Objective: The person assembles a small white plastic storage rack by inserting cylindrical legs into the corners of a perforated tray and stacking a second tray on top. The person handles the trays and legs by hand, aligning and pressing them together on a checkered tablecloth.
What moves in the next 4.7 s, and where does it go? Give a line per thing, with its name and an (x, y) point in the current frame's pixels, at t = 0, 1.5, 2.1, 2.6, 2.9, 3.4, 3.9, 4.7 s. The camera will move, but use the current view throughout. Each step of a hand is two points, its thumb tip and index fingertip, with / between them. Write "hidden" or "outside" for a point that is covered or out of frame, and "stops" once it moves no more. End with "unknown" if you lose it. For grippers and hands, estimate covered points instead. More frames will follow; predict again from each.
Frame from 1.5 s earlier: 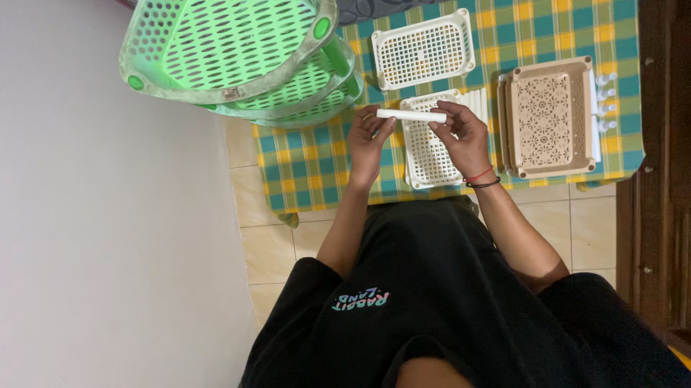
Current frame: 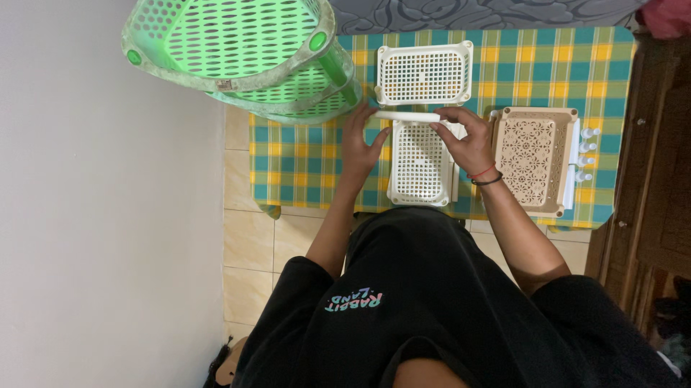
white cylindrical plastic leg: (408, 115) (416, 123) (419, 124) (433, 123) (426, 139) (415, 125) (431, 107) (404, 13)
left hand: (388, 131)/(374, 110) (405, 127)/(403, 112) (398, 128)/(396, 116) (428, 142)/(426, 127) (426, 144)/(419, 126) (409, 121)/(419, 111) (427, 116)/(432, 91) (432, 52)/(395, 40)
right hand: (433, 126)/(438, 111) (430, 136)/(431, 122) (436, 134)/(439, 119) (432, 130)/(436, 120) (432, 128)/(436, 118) (434, 149)/(431, 133) (429, 110)/(430, 97) (407, 16)/(409, 2)

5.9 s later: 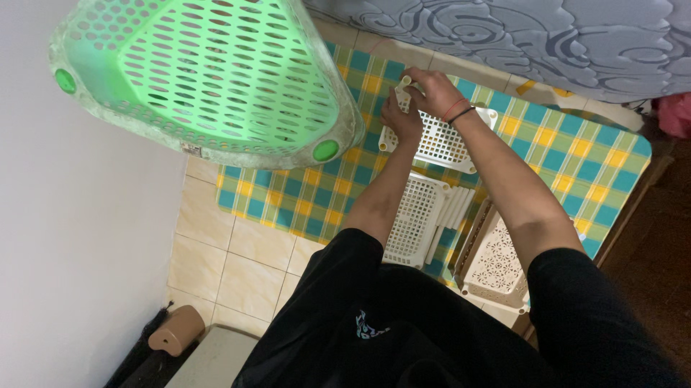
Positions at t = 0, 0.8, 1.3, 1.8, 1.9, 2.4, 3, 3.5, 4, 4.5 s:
left hand: (414, 98)/(391, 85) (406, 95)/(393, 88) (404, 96)/(393, 91) (407, 103)/(391, 91) (407, 103)/(391, 92) (410, 100)/(391, 91) (409, 100)/(390, 92) (409, 100)/(389, 92) (390, 95)/(391, 87) (394, 96)/(380, 100)
right hand: (406, 90)/(403, 77) (403, 95)/(401, 83) (400, 98)/(395, 72) (398, 96)/(399, 85) (397, 95)/(399, 84) (397, 95)/(394, 80) (397, 93)/(398, 81) (394, 96)/(398, 87) (392, 91)/(403, 88) (407, 99)/(427, 74)

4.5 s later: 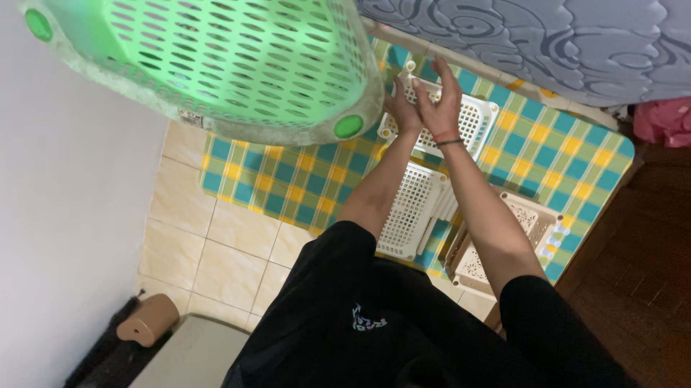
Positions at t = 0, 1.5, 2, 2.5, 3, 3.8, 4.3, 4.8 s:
white cylindrical plastic leg: (425, 236) (425, 236) (433, 242) (436, 234) (421, 227) (425, 227) (424, 220) (416, 212)
left hand: (399, 79)/(384, 83) (353, 228)/(359, 212) (396, 252)/(400, 236) (431, 261)/(435, 242) (428, 261)/(431, 236) (416, 244)/(425, 236) (409, 247)/(413, 235) (407, 249)/(414, 237)
right hand: (415, 82)/(437, 57) (420, 262)/(427, 260) (431, 268)/(440, 264) (440, 280)/(448, 271) (424, 280)/(437, 264) (425, 283)/(436, 275) (443, 273)/(450, 264) (427, 278)/(441, 274)

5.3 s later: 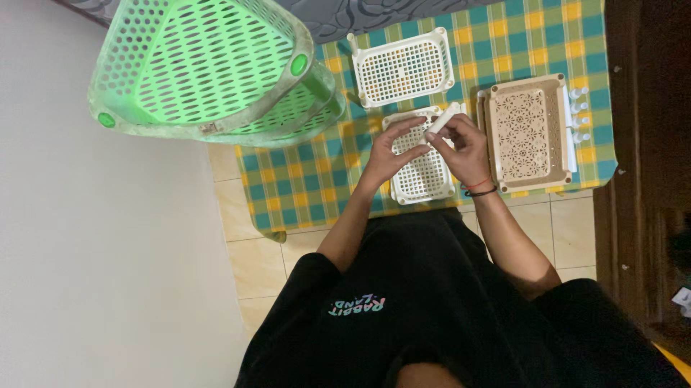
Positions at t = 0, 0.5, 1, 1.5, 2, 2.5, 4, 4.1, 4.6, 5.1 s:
white cylindrical plastic leg: (443, 120) (418, 132) (439, 112) (451, 67) (463, 7) (457, 11) (452, 26) stops
left hand: (427, 150)/(423, 122) (409, 141)/(406, 128) (431, 107)/(429, 88) (468, 50)/(465, 36) (453, 14)/outside (459, 17)/outside stops
right hand: (428, 137)/(433, 124) (449, 123)/(450, 116) (462, 109)/(466, 96) (471, 51)/(474, 39) outside outside outside stops

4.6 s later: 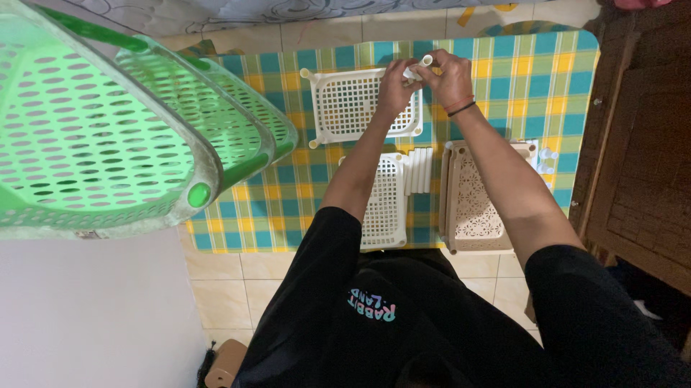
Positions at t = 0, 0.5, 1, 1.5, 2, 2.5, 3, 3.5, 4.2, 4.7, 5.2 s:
white cylindrical plastic leg: (422, 65) (421, 64) (421, 62) (413, 76) stops
white cylindrical plastic leg: hidden hidden hidden hidden (409, 243) (412, 249) (422, 250) (418, 252) (359, 259) (357, 292) (412, 299)
left hand: (423, 84)/(416, 59) (422, 83)/(415, 59) (421, 85)/(412, 55) (417, 156)/(423, 136) (409, 232)/(414, 219) (413, 238)/(417, 223) (418, 245)/(420, 229) (409, 241)/(411, 221) (334, 263)/(330, 244) (354, 301)/(350, 293) (408, 299)/(408, 288)
right hand: (414, 67)/(426, 58) (420, 68)/(422, 55) (418, 70)/(429, 46) (429, 176)/(431, 161) (412, 257)/(418, 237) (413, 264)/(418, 247) (419, 271)/(428, 262) (425, 274)/(437, 263) (382, 278)/(401, 260) (366, 306)/(370, 291) (417, 312)/(423, 300)

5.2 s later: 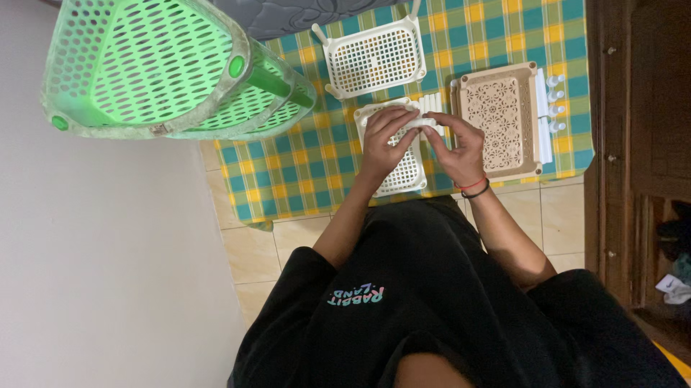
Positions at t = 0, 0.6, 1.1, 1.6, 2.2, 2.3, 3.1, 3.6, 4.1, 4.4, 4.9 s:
white cylindrical plastic leg: (422, 123) (432, 113) (433, 108) (452, 120) (418, 105) (409, 102) (426, 65) (420, 40) (417, 44) stops
left hand: (420, 131)/(417, 113) (420, 125)/(414, 114) (436, 123)/(431, 107) (446, 128)/(447, 107) (412, 121)/(405, 107) (403, 117)/(396, 103) (415, 82)/(410, 64) (412, 67)/(408, 51) stops
right hand: (427, 129)/(430, 115) (466, 111)/(461, 97) (457, 122)/(463, 93) (457, 128)/(460, 112) (446, 96)/(436, 84) (437, 96)/(429, 85) (423, 70)/(424, 61) (417, 45)/(418, 34) (419, 48)/(412, 40) (415, 50)/(410, 41) (412, 52)/(410, 43)

